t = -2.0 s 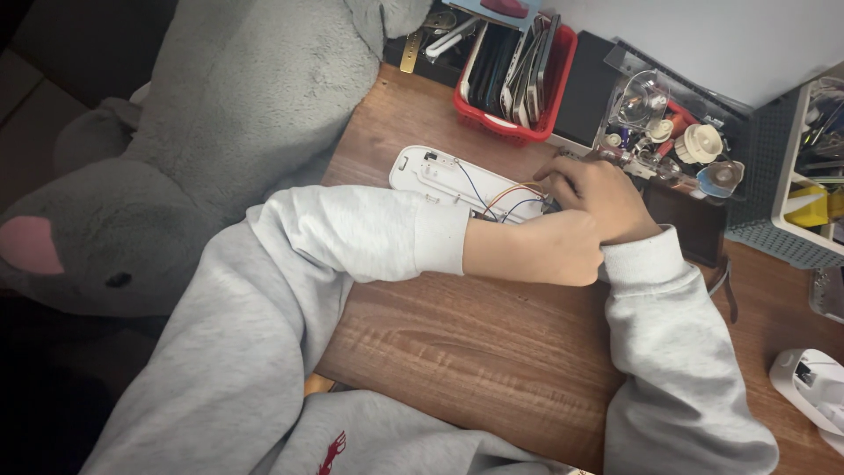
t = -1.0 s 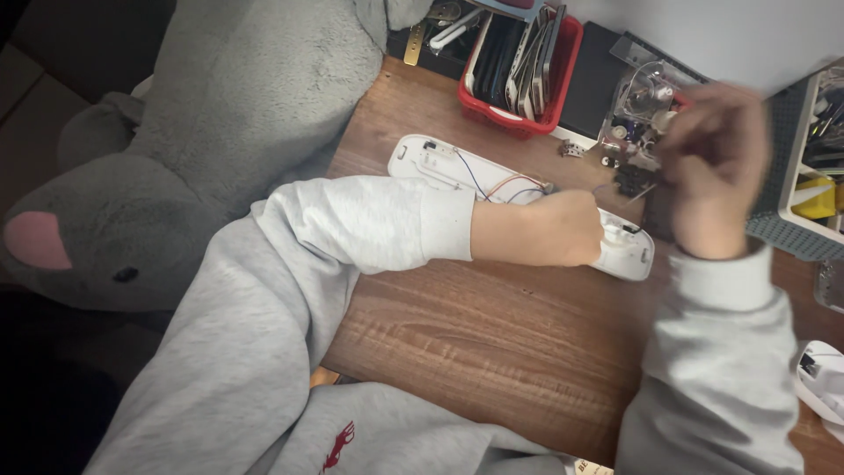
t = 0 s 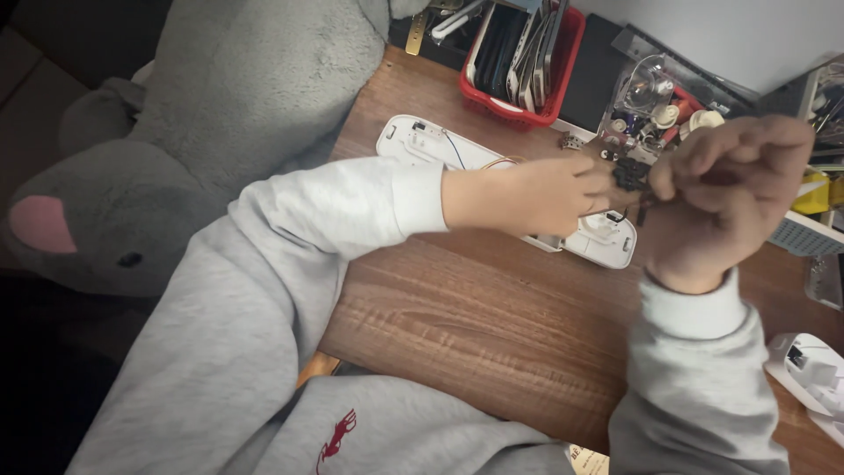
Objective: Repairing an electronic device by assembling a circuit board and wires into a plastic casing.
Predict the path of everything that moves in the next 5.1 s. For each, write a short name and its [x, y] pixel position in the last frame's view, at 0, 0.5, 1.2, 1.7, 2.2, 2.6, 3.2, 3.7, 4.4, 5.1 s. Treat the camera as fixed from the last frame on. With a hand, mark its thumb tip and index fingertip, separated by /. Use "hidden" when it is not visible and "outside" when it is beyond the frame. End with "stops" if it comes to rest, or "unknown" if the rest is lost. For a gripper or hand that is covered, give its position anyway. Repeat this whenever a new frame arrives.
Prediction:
white plastic casing with green circuit board and wires: [506, 191] [504, 189] [499, 188] [499, 185] [484, 178] stops
red-handled screwdriver: [686, 187] [651, 227] [591, 216] [576, 204] [566, 194] [564, 195] [549, 204] [531, 226] [510, 229] [522, 229]
left hand: [555, 218]/[560, 218] [512, 216]/[528, 227] [503, 223]/[530, 222] [501, 223]/[529, 223] [493, 208]/[529, 203] [489, 207]/[528, 205] [496, 211]/[524, 202] [516, 206]/[532, 205] [511, 209]/[529, 204] [526, 206]/[529, 204]
right hand: [695, 182]/[748, 146] [750, 221]/[712, 231] [628, 194]/[599, 197] [576, 210]/[585, 182] [555, 206]/[581, 151] [550, 208]/[577, 156] [531, 220]/[587, 164] [519, 225]/[517, 215] [502, 221]/[499, 211] [514, 229]/[501, 226]

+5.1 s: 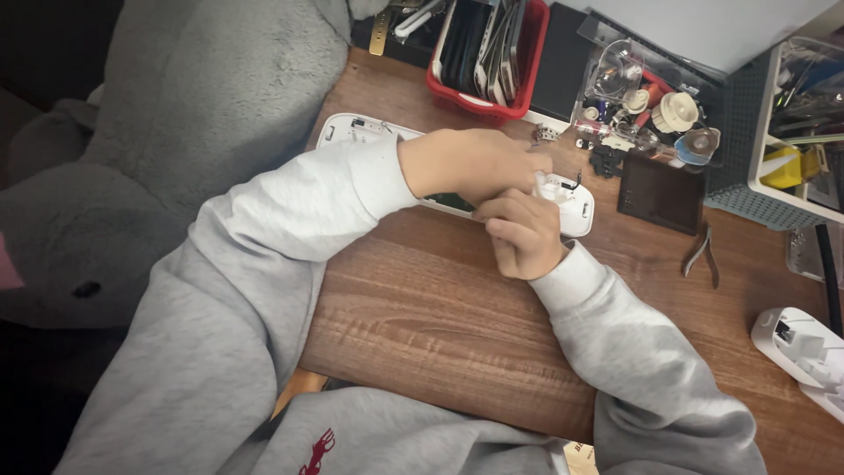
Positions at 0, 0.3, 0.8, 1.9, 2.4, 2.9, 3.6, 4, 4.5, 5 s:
red-handled screwdriver: [498, 224] [499, 225] [498, 231] [519, 214] [517, 218] [509, 219] [507, 219] [503, 223] stops
right hand: [491, 226]/[476, 223] [483, 238]/[480, 235] [481, 226]/[485, 213] [501, 224]/[507, 222] [484, 220]/[489, 211] [500, 225]/[490, 221] [492, 222]/[484, 213] [501, 225]/[485, 225] [488, 225]/[479, 230] [495, 230]/[484, 234]

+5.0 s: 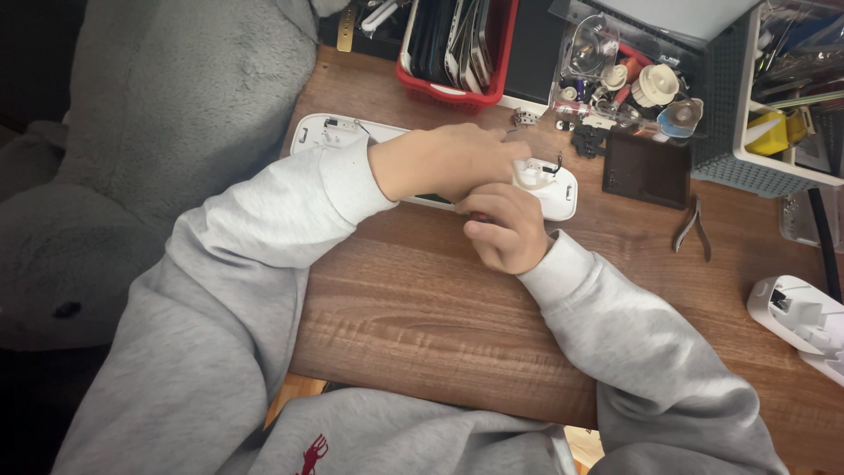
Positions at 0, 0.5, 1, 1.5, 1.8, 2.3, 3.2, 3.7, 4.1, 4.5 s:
red-handled screwdriver: [476, 216] [479, 215] [477, 212] [472, 228] [468, 227] [463, 226] stops
left hand: [477, 195]/[489, 188] [473, 189]/[492, 187] [468, 197]/[489, 194] [478, 196]/[493, 195] [485, 191]/[492, 190] stops
right hand: [471, 222]/[457, 226] [481, 221]/[461, 225] [463, 218]/[457, 216] [471, 239]/[453, 241] [473, 238]/[448, 240] stops

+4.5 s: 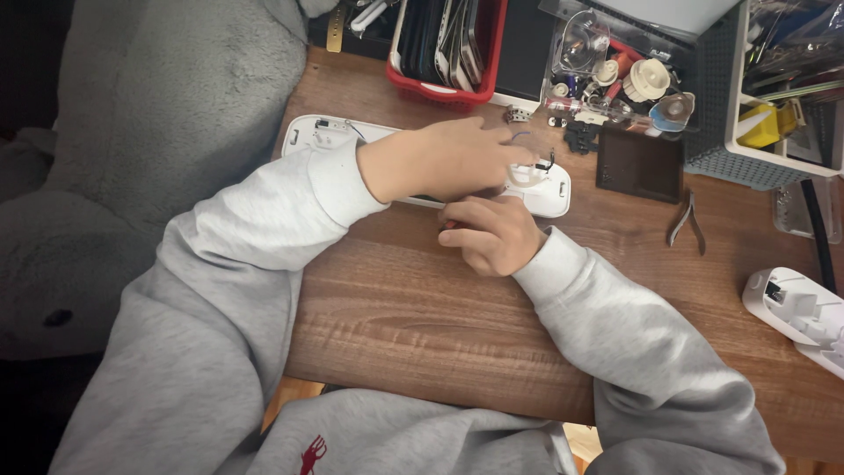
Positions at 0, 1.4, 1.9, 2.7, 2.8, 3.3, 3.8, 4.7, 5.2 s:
red-handled screwdriver: [452, 224] [500, 176] [501, 173] [481, 198] [480, 202] [478, 213] [477, 212] [476, 220] [468, 220]
left hand: [484, 187]/[488, 189] [445, 193]/[466, 176] [444, 190]/[466, 172] [450, 177]/[473, 183] [452, 183]/[475, 188] [462, 181]/[475, 183] [458, 182]/[481, 183] [463, 187]/[478, 185] [468, 184]/[486, 184]
right hand: [464, 231]/[436, 239] [501, 187]/[529, 155] [502, 187]/[529, 156] [462, 209]/[478, 198] [458, 211]/[471, 203] [469, 220]/[467, 226] [455, 222]/[461, 219] [462, 235]/[462, 224] [452, 223]/[444, 226]

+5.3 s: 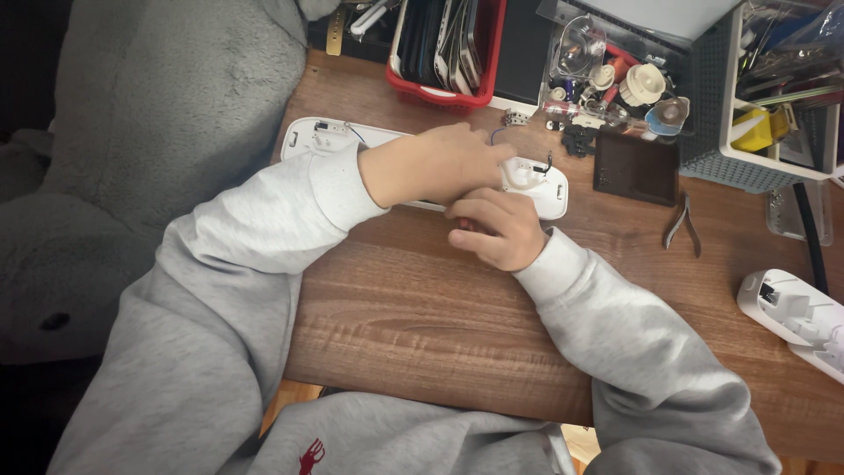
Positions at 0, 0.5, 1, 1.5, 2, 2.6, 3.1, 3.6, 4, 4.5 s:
left hand: [467, 188]/[484, 186] [466, 189]/[488, 189] [463, 199]/[486, 194] [474, 188]/[487, 188] [465, 190]/[494, 189] [460, 200]/[489, 188] [475, 206]/[490, 187] [476, 193]/[481, 186] stops
right hand: [455, 222]/[442, 229] [471, 227]/[448, 225] [469, 227]/[450, 229] [471, 233]/[451, 235] [483, 224]/[469, 216] [480, 216]/[470, 205] [476, 218]/[464, 211] [469, 214]/[457, 211] stops

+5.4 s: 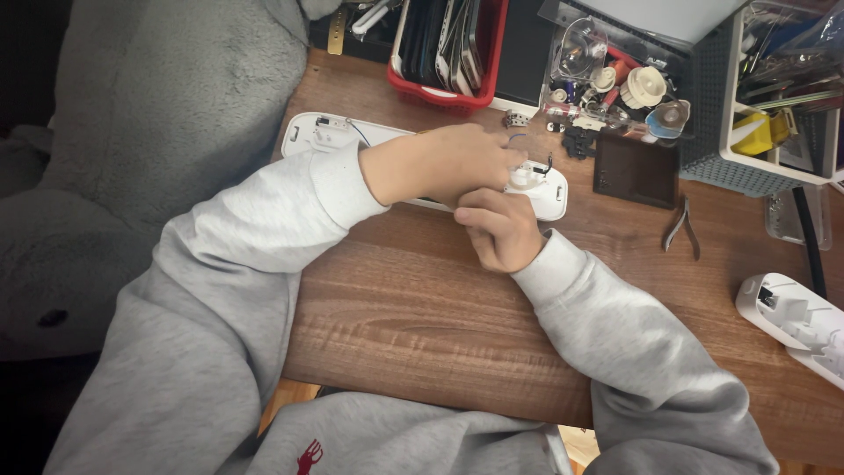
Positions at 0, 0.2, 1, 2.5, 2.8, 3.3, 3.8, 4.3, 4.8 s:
right hand: [466, 218]/[452, 216] [466, 218]/[451, 217] [470, 217]/[453, 213] [467, 214]/[447, 211] [468, 213]/[449, 210] [468, 213]/[450, 209] [471, 208]/[455, 204] [470, 210]/[455, 208] [482, 204]/[468, 196]

